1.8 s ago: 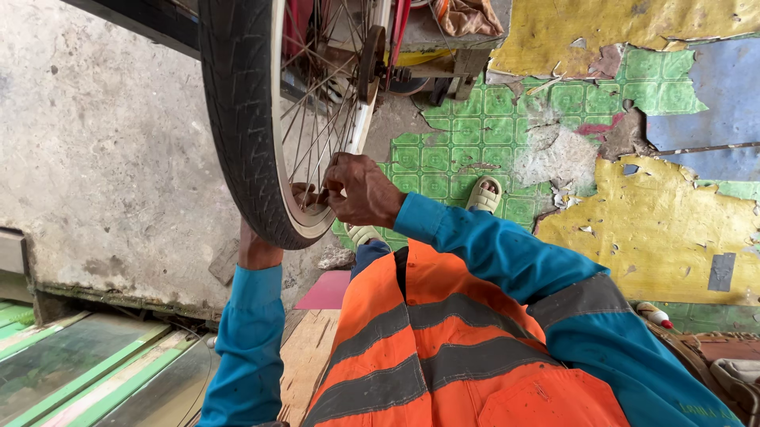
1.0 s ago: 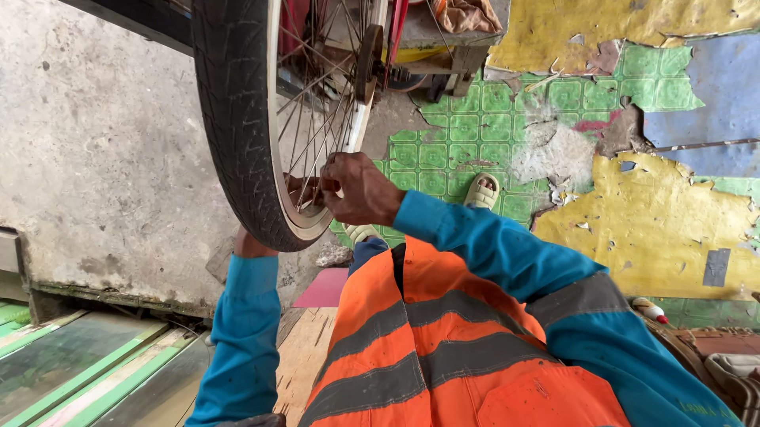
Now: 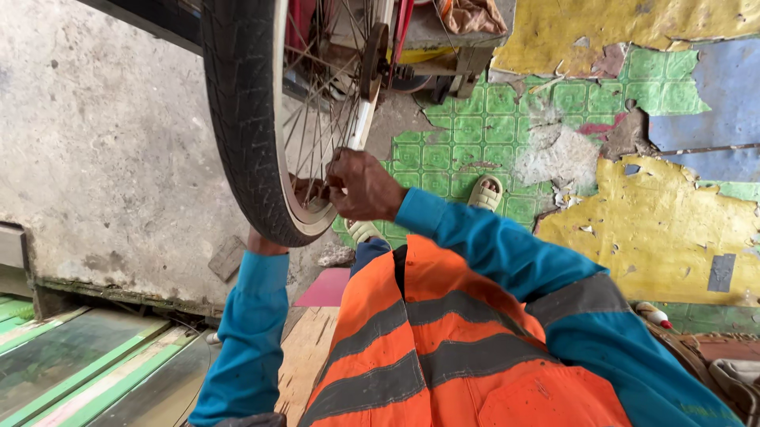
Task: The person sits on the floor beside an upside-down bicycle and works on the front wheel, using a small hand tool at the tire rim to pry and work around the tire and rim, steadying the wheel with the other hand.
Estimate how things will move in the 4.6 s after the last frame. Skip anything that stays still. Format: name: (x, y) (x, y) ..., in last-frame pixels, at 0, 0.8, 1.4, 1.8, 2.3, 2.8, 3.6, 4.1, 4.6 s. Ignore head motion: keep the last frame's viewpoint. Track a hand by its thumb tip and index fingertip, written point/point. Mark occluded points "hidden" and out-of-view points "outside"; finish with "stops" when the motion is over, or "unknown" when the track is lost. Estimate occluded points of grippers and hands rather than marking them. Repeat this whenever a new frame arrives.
small rusty spoke wrench: (327, 191) (327, 192) (327, 191) (336, 194) (326, 197) (314, 201) stops
left hand: (284, 191)/(289, 171) (267, 189)/(280, 168) (279, 197)/(289, 178) (295, 201)/(298, 190) (294, 208)/(298, 190) (287, 219)/(287, 195) (279, 195)/(289, 175) (285, 190)/(297, 177) (285, 201)/(296, 185)
right hand: (336, 190)/(340, 186) (336, 193)/(342, 190) (339, 191)/(343, 189) (363, 193)/(371, 193) (346, 195)/(343, 192) (324, 203)/(326, 197) (330, 203)/(337, 200) (329, 201)/(335, 200) (326, 198)/(326, 196)

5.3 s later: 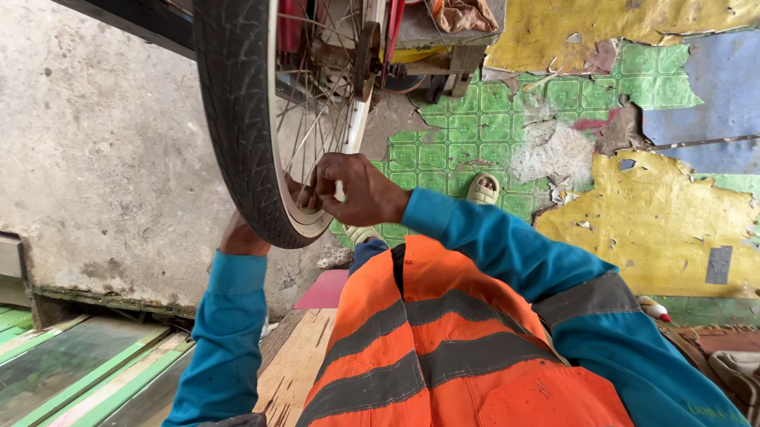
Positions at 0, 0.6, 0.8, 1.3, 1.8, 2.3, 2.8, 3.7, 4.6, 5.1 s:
bicycle wheel with black tire: (283, 103) (278, 101) (280, 102) (280, 105) (280, 103) (275, 102) (276, 100) (268, 94) stops
left hand: (274, 202)/(283, 182) (286, 196)/(291, 187) (291, 206)/(293, 194) (286, 204)/(291, 187) (282, 213)/(282, 191) (283, 207)/(283, 192) (285, 207)/(290, 190) (284, 202)/(279, 185) (293, 201)/(291, 200) (292, 200)/(291, 200)
right hand: (323, 202)/(327, 199) (328, 194)/(331, 194) (339, 197)/(337, 196) (349, 196)/(351, 195) (334, 200)/(337, 197) (331, 194)/(332, 193) (323, 200)/(327, 198) (314, 199)/(321, 198) (319, 204)/(326, 199) (324, 202)/(328, 196)

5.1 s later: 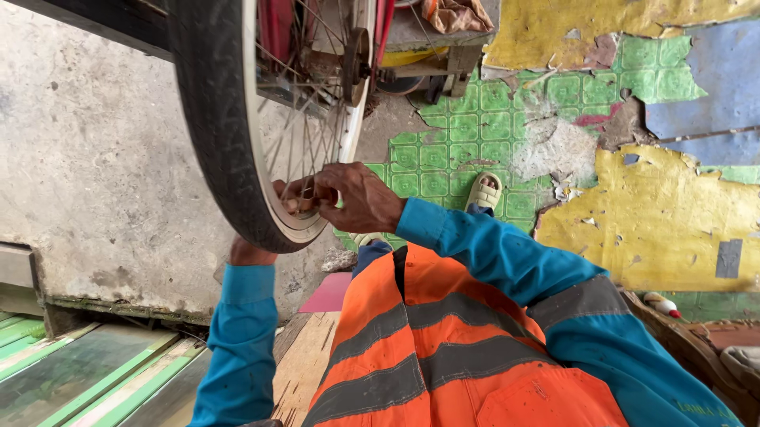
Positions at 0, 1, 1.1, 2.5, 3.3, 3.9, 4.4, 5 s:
bicycle wheel with black tire: (266, 104) (269, 108) (271, 109) (283, 108) (279, 106) (275, 105) (269, 107) (277, 110)
small rusty spoke wrench: (311, 203) (320, 197) (317, 198) (317, 198) (319, 193) (324, 190) (381, 177) (378, 180)
left hand: (292, 205)/(291, 205) (294, 192)/(297, 182) (293, 193)/(296, 184) (294, 196)/(295, 188) (297, 194)/(294, 186) (299, 176)/(301, 182) (306, 183)/(308, 182) (293, 211)/(299, 203)
right hand: (324, 206)/(328, 200) (336, 196)/(332, 193) (331, 196)/(331, 192) (331, 200)/(332, 199) (330, 197)/(334, 196) (336, 193)/(339, 193) (390, 183)/(401, 186) (388, 188)/(397, 190)

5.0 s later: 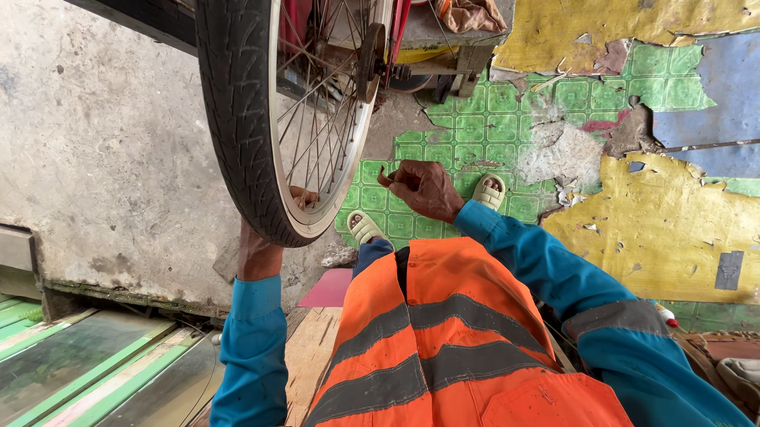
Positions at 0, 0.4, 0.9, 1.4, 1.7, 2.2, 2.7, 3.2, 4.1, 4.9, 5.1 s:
bicycle wheel with black tire: (286, 103) (287, 103) (288, 104) (289, 102) (289, 103) (287, 104) (289, 104) (287, 101) (297, 101) (316, 107) (318, 106)
small rusty spoke wrench: (384, 178) (371, 182) (371, 187) (372, 188) (373, 190) (374, 191) (374, 189) (375, 188) (346, 192) (337, 196) (337, 194)
left hand: (298, 205)/(304, 197) (293, 213)/(296, 200) (284, 218)/(288, 204) (271, 216)/(273, 200) (266, 215)/(267, 194) (253, 213)/(258, 196) (244, 220)/(240, 185) (242, 205)/(222, 156) (282, 252)/(276, 203) (302, 199)/(305, 180) (306, 190)/(309, 171)
right hand: (393, 186)/(402, 189) (385, 192)/(392, 192) (383, 195)/(390, 198) (384, 198)/(393, 199) (385, 199)/(394, 201) (384, 201)/(394, 204) (384, 198)/(395, 202) (386, 197)/(395, 200) (365, 204)/(371, 201) (358, 204)/(365, 202) (356, 198)/(359, 196)

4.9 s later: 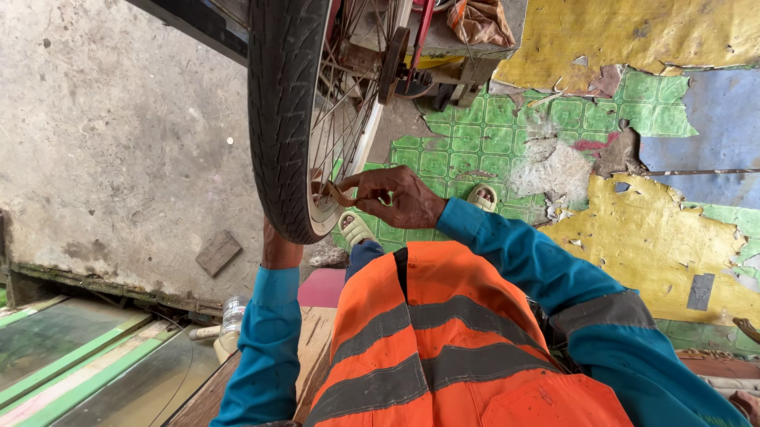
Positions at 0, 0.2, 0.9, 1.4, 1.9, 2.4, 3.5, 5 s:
small rusty spoke wrench: (338, 196) (337, 194) (334, 189) (327, 190) (328, 190) (331, 188) (330, 187) (327, 178)
left hand: (301, 196)/(304, 177) (305, 187)/(309, 169) (308, 203)/(307, 182) (303, 202)/(294, 184) (295, 179)/(307, 170) (284, 173)/(297, 155) (299, 187)/(305, 173) (295, 167)/(297, 154)
right hand: (359, 205)/(365, 204) (357, 199)/(359, 197) (344, 191)/(343, 186) (336, 192)/(337, 185) (343, 189)/(352, 190) (341, 188)/(345, 186) (339, 184)/(344, 184) (335, 174)/(342, 174)

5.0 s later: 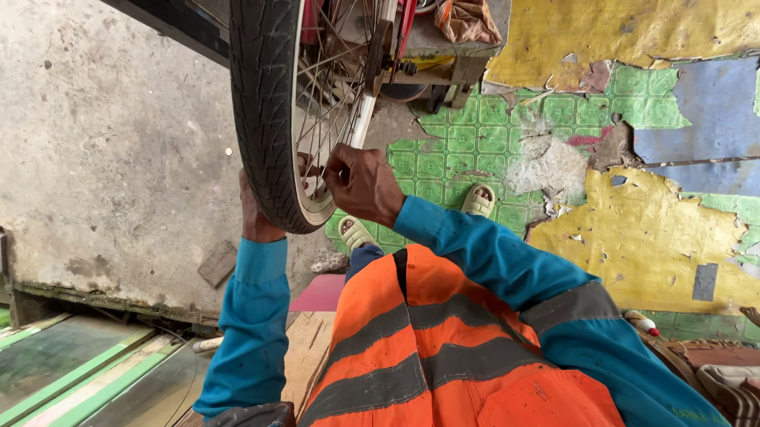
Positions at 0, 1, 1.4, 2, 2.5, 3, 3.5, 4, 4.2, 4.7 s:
small rusty spoke wrench: (323, 179) (323, 189) (314, 194) (317, 191) (314, 192) (313, 191) (313, 189) (314, 190) (317, 191) (323, 193)
left hand: (291, 170)/(293, 158) (303, 199)/(307, 182) (299, 197)/(301, 174) (298, 198)/(306, 179) (295, 197)/(297, 178) (291, 192)/(295, 176) (296, 198)/(303, 181) (282, 188)/(289, 175) (297, 200)/(297, 183) (291, 199)/(299, 179)
right hand: (330, 175)/(337, 175) (339, 186)/(348, 187) (327, 197)/(330, 193) (325, 189)/(326, 192) (325, 190)/(328, 191) (325, 195)/(327, 193) (327, 183)/(324, 184) (325, 188)/(327, 191) (337, 192)/(345, 191) (349, 189)/(357, 190)

